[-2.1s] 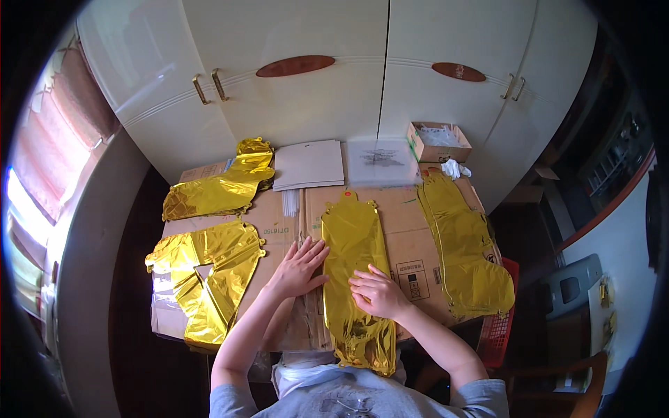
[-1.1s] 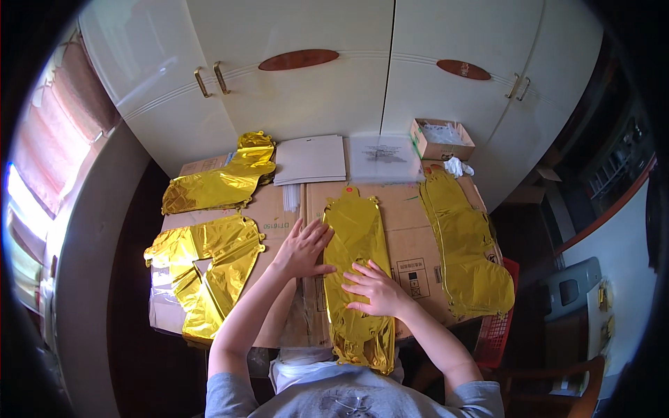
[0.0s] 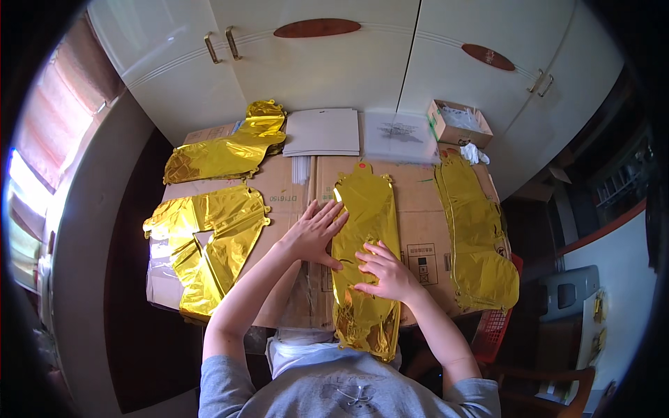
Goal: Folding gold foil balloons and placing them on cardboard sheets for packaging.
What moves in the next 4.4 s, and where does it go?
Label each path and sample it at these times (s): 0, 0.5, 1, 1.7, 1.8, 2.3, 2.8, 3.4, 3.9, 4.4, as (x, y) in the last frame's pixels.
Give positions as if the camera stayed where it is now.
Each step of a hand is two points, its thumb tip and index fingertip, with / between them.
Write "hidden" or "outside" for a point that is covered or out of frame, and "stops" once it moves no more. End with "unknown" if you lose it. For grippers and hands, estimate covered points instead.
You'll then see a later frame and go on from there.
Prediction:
left hand: (339, 269)/(345, 211) (339, 264)/(346, 211) (341, 262)/(342, 216) (338, 285)/(342, 230) (336, 287)/(342, 230) (337, 282)/(339, 222) (345, 257)/(335, 206) (343, 225)/(332, 183) (354, 255)/(355, 220) (348, 249)/(338, 195)
right hand: (356, 288)/(361, 269) (344, 302)/(335, 284) (350, 304)/(339, 284) (351, 304)/(345, 286) stops

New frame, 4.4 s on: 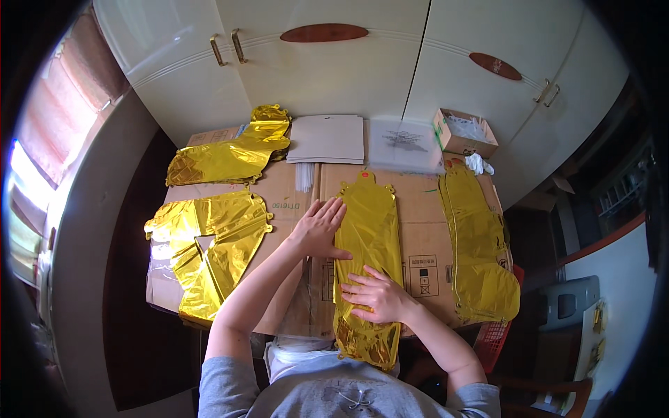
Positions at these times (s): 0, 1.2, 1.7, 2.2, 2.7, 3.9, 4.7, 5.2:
left hand: (350, 258)/(341, 203) (348, 240)/(338, 191) (339, 201)/(331, 176) (345, 235)/(336, 202) (348, 239)/(340, 208) (345, 240)/(339, 208) (348, 247)/(349, 216) unknown
right hand: (353, 311)/(346, 297) (350, 314)/(333, 307) (349, 317)/(331, 309) (366, 250)/(363, 230) (380, 213)/(376, 206) (397, 230)/(393, 215) (400, 345)/(389, 351) (392, 342)/(387, 353)

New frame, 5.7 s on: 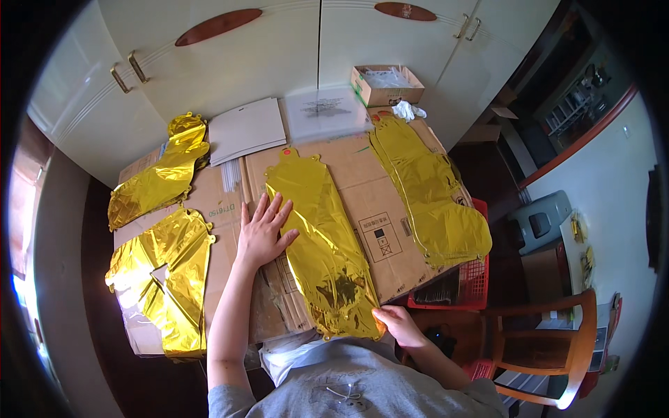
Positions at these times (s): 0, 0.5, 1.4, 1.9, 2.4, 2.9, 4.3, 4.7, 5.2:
gold foil balloon: (322, 243) (321, 243) (323, 242) (323, 242) (320, 240) (320, 241) (330, 270) stops
gray cardboard sheet with hang hole: (247, 130) (247, 130) (247, 130) (247, 130) (247, 130) (247, 130) (244, 124) (274, 177) (312, 215)
right hand: (374, 309)/(374, 321) (376, 296)/(374, 280) (375, 290)/(368, 274) (375, 287)/(368, 271) (313, 297)/(298, 277) (313, 298)/(294, 285) (312, 302)/(292, 288) (328, 267)/(318, 252) (350, 210)/(354, 188)

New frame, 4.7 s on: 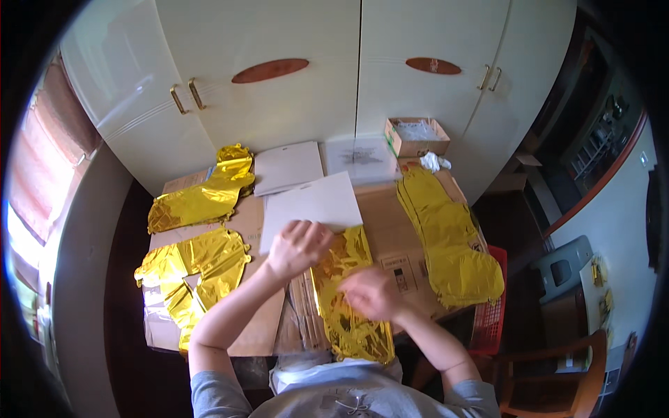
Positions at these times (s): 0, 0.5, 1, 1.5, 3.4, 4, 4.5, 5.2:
gold foil balloon: (348, 284) (348, 284) (348, 284) (348, 284) (349, 301) (340, 254) stops
gray cardboard sheet with hang hole: (311, 212) (341, 251) (336, 249) (333, 249) (337, 253) (302, 260) stops
left hand: (321, 237)/(322, 232) (341, 274)/(343, 260) (329, 274)/(333, 251) (332, 276)/(342, 262) (330, 284)/(363, 284) (349, 230)/(363, 224) (318, 266)/(328, 258) (370, 324)/(365, 287)
right hand: (348, 295)/(342, 282) (375, 249)/(380, 230) (373, 254)/(378, 237) (358, 268)/(363, 244) (391, 341)/(375, 333) (361, 237)/(364, 238) (349, 231)/(356, 230) (351, 230)/(358, 228)

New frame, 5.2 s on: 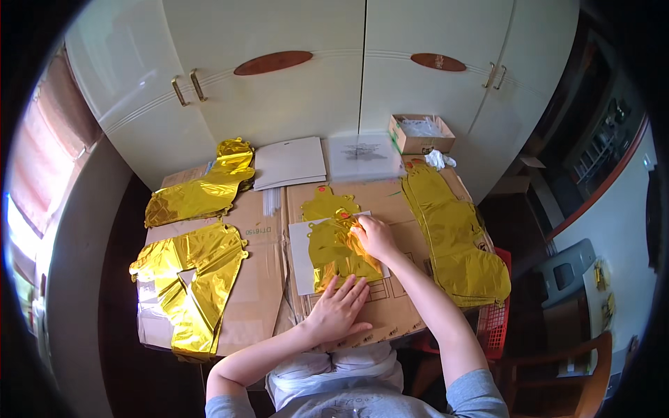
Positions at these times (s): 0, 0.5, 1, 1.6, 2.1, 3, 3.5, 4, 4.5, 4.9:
gold foil balloon: (339, 248) (335, 246) (341, 275) (343, 292) (343, 290) (344, 287) (344, 287) (347, 287) (345, 283) (342, 284)
gray cardboard sheet with hang hole: (303, 256) (301, 256) (305, 288) (303, 303) (304, 302) (307, 303) (307, 303) (308, 302) (423, 221) (414, 227)
right hand: (353, 227)/(360, 225) (349, 226)/(353, 210) (357, 265)/(363, 241) (362, 295)/(369, 246) (373, 308)/(371, 256) (361, 258)/(373, 248) (364, 262)/(372, 244) (375, 250)/(369, 240) (462, 198)/(461, 189) (453, 216)/(452, 209)

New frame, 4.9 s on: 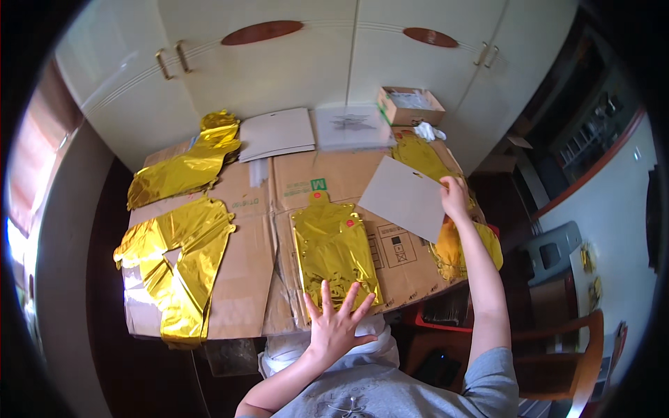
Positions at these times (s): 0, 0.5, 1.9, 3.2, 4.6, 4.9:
right hand: (443, 188)/(442, 181) (360, 244)/(365, 224) (377, 256)/(362, 241) (361, 256)/(355, 212) (330, 251)/(320, 229) (309, 246)/(313, 238)

